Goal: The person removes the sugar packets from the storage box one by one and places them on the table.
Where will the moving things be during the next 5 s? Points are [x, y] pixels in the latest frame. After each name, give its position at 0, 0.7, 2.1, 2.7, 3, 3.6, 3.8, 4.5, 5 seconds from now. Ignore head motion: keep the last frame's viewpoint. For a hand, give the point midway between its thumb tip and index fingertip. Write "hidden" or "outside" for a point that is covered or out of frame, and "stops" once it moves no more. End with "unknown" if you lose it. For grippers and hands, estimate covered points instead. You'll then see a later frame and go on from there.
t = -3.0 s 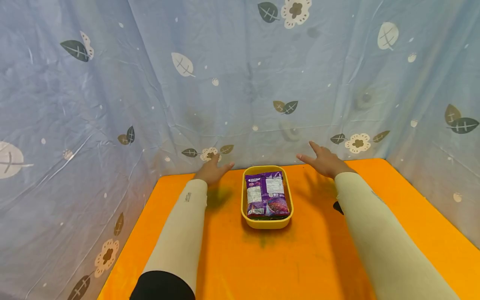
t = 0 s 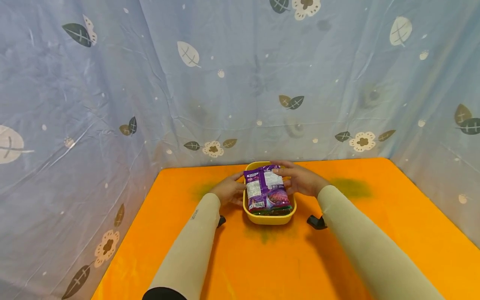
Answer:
purple candy packet: [267, 188] [267, 187] [278, 174] [294, 170] [305, 168] [320, 167] [321, 171] [319, 178] [319, 180]
right hand: [274, 166] [266, 177] [279, 166] [296, 162] [308, 159] [323, 159] [324, 162] [322, 172] [324, 174]

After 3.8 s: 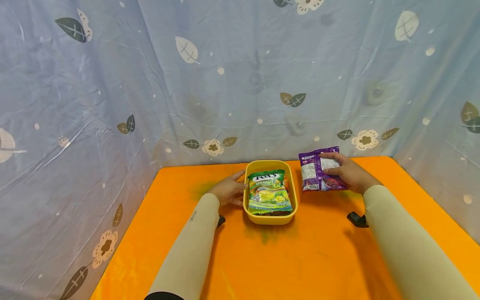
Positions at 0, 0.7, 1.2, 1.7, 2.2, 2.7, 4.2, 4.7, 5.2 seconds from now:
purple candy packet: [323, 170] [320, 177] [320, 179] stops
right hand: [326, 162] [324, 171] [326, 174] [338, 175] [345, 174] [343, 170] [291, 165] [283, 168] [277, 168]

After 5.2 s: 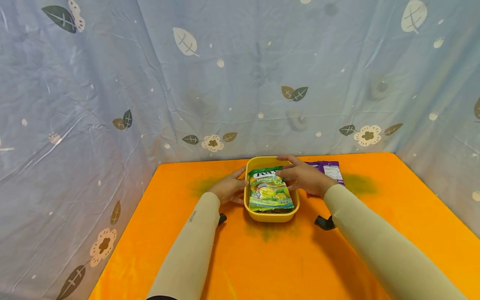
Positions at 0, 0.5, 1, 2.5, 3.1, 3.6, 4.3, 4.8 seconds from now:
green Fox's candy packet: [270, 188] [270, 187] [269, 185] [268, 185] [268, 184] [269, 177] [281, 168] [297, 164]
right hand: [278, 165] [279, 164] [270, 174] [266, 178] [267, 176] [270, 169] [284, 159] [301, 155]

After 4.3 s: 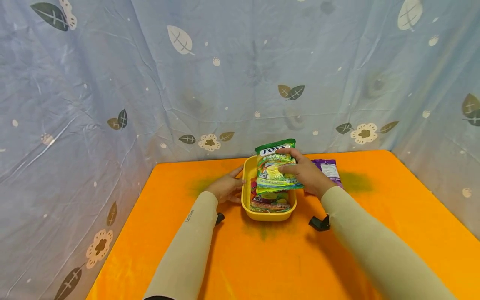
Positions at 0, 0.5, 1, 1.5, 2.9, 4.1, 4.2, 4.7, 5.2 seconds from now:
green Fox's candy packet: [278, 167] [294, 162] [314, 161] [328, 159] [362, 172] [364, 178] stops
right hand: [281, 158] [298, 154] [317, 152] [332, 150] [364, 162] [369, 170] [369, 171] [375, 173] [383, 175]

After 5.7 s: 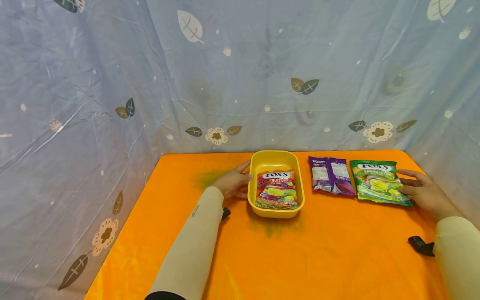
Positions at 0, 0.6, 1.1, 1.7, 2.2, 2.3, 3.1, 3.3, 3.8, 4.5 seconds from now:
right hand: [398, 178] [399, 168] [395, 163] [359, 158] [341, 159] [336, 160] [303, 159] [295, 162] [279, 173] [278, 174]

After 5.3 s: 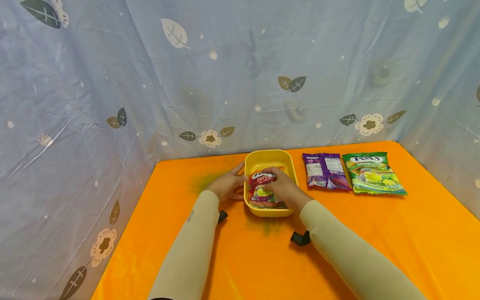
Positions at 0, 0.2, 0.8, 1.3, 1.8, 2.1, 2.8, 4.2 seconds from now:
red and orange Fox's candy packet: [268, 187] [268, 187] [268, 187] [267, 185] [267, 182] [268, 177] [279, 172] [338, 189]
right hand: [263, 179] [263, 180] [263, 179] [264, 175] [267, 171] [271, 166] [281, 159] [340, 177]

